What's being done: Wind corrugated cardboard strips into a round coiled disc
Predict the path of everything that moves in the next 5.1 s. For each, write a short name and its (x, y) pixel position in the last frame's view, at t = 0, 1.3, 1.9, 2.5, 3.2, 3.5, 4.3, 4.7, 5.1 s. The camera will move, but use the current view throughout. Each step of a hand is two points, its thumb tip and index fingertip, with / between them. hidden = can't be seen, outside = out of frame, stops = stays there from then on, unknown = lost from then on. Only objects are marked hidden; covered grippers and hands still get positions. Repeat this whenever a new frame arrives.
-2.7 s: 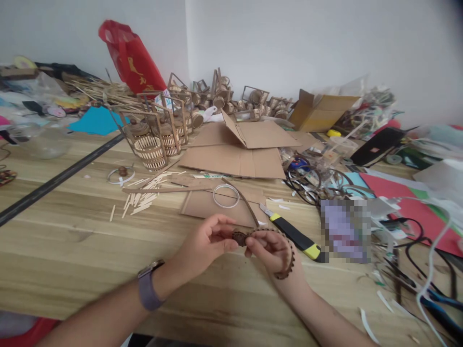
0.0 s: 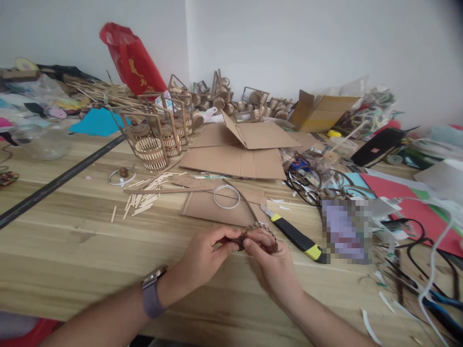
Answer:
coiled corrugated cardboard strip: (239, 243) (240, 253) (240, 245) (240, 243) (238, 241) (238, 242) (242, 239) (239, 242) (238, 244)
left hand: (236, 243)/(242, 240) (237, 254)/(240, 246) (237, 244)/(233, 245) (235, 244)/(237, 236) (229, 243)/(241, 243) (223, 244)/(240, 242) (236, 241)/(243, 233) (229, 244)/(241, 238) (229, 245)/(244, 240)
right hand: (243, 241)/(243, 244) (240, 252)/(247, 258) (242, 242)/(238, 242) (244, 241)/(245, 253) (245, 243)/(247, 261) (246, 245)/(238, 249) (248, 237)/(249, 255) (244, 244)/(246, 259) (243, 245)/(245, 253)

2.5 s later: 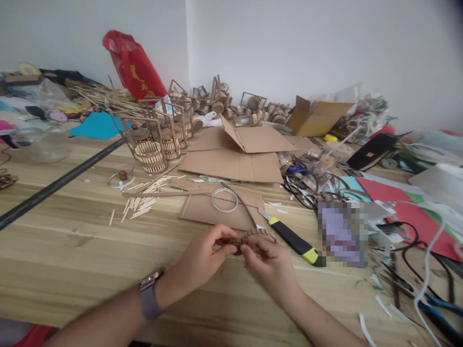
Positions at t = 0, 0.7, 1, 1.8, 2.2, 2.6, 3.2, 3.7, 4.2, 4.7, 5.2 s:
left hand: (233, 247)/(235, 240) (227, 246)/(239, 246) (221, 248)/(238, 246) (233, 244)/(240, 237) (227, 247)/(239, 241) (227, 249)/(241, 243) (229, 242)/(239, 224) (233, 246)/(237, 231) (232, 247)/(242, 236) (241, 260)/(246, 240) (241, 258)/(247, 242)
right hand: (241, 245)/(243, 256) (242, 246)/(245, 264) (244, 248)/(235, 253) (245, 240)/(247, 258) (241, 247)/(244, 263) (241, 248)/(242, 257) (243, 237)/(245, 251) (236, 244)/(242, 253) (233, 245)/(249, 262) (236, 244)/(245, 266) (246, 234)/(249, 260)

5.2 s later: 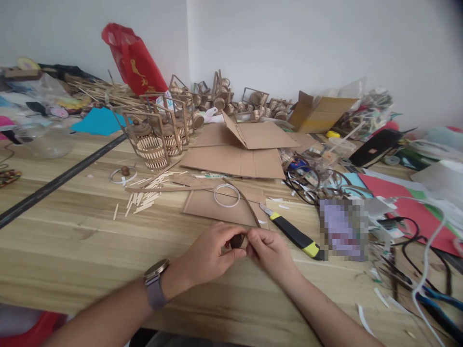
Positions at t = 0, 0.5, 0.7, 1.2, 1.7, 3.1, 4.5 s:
coiled corrugated cardboard strip: (237, 241) (231, 231) (226, 224) (236, 260) (239, 263) (234, 248) (238, 252)
thin white tape roll: (227, 195) (226, 196) (224, 196) (238, 230) (252, 226) (241, 220) (237, 214)
left hand: (243, 251)/(250, 236) (238, 240)/(242, 226) (234, 232)/(237, 215) (250, 284)/(248, 263) (250, 290)/(254, 260) (245, 267)/(245, 244) (247, 262)/(249, 244)
right hand: (248, 228)/(251, 253) (240, 208)/(231, 204) (233, 206)/(228, 207) (249, 232)/(239, 227) (263, 213)/(251, 215) (261, 221)/(259, 224) (267, 213)/(267, 217)

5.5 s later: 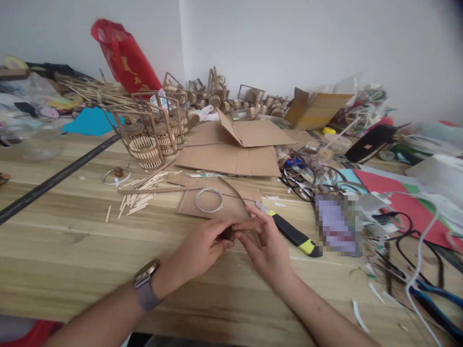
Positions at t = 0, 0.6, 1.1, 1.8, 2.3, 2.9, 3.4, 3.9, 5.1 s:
small piece of white tape: hidden (244, 218) (242, 231) (240, 233) (238, 234) (238, 229) (237, 232) (240, 228) (238, 227)
left hand: (232, 241)/(241, 226) (234, 241)/(238, 221) (235, 241)/(240, 222) (238, 246)/(243, 226) (237, 247)/(234, 230) (232, 245)/(224, 239) (226, 240)/(225, 236) (231, 236)/(238, 221) (231, 227)/(226, 220)
right hand: (240, 231)/(246, 208) (250, 230)/(248, 217) (248, 230)/(245, 228) (245, 231)/(243, 229) (240, 235)/(237, 228) (239, 234)/(238, 232) (237, 234)/(233, 227) (239, 231)/(233, 225) (234, 241)/(233, 224)

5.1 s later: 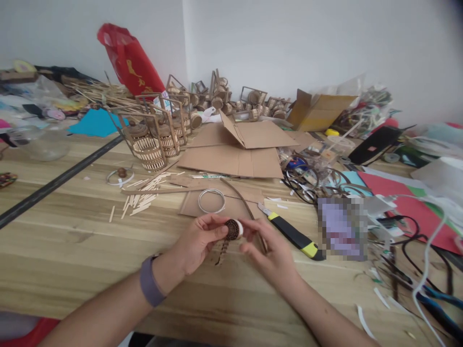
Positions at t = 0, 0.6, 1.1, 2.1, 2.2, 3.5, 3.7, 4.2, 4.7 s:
small piece of white tape: (240, 228) (240, 227) (239, 226) (238, 225) (238, 225) (284, 205) stops
right hand: (236, 243)/(235, 226) (246, 233)/(240, 235) (246, 234)/(239, 235) (245, 234)/(238, 233) (246, 234)/(239, 233) (296, 204)/(292, 204) (292, 200)/(286, 200) (232, 248)/(226, 250) (231, 255)/(226, 261)

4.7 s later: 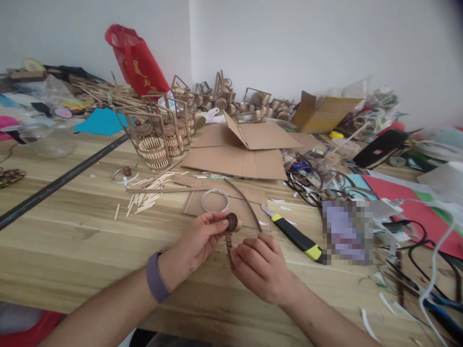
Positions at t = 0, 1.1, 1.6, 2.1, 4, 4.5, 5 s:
coiled corrugated cardboard strip: (232, 223) (239, 234) (238, 242) (237, 248) hidden (189, 185) (235, 230)
long flat cardboard strips: (169, 189) (169, 189) (169, 189) (169, 189) (166, 190) (184, 184) (205, 196)
left hand: (234, 222)/(229, 215) (239, 232)/(233, 225) (239, 241)/(233, 235) (242, 242)/(248, 239) (190, 184)/(184, 187) (193, 181)/(187, 185) (242, 233)/(236, 219)
right hand: (235, 255)/(230, 261) (255, 235)/(253, 239) (245, 239)/(258, 243) (240, 264)/(237, 231) unknown

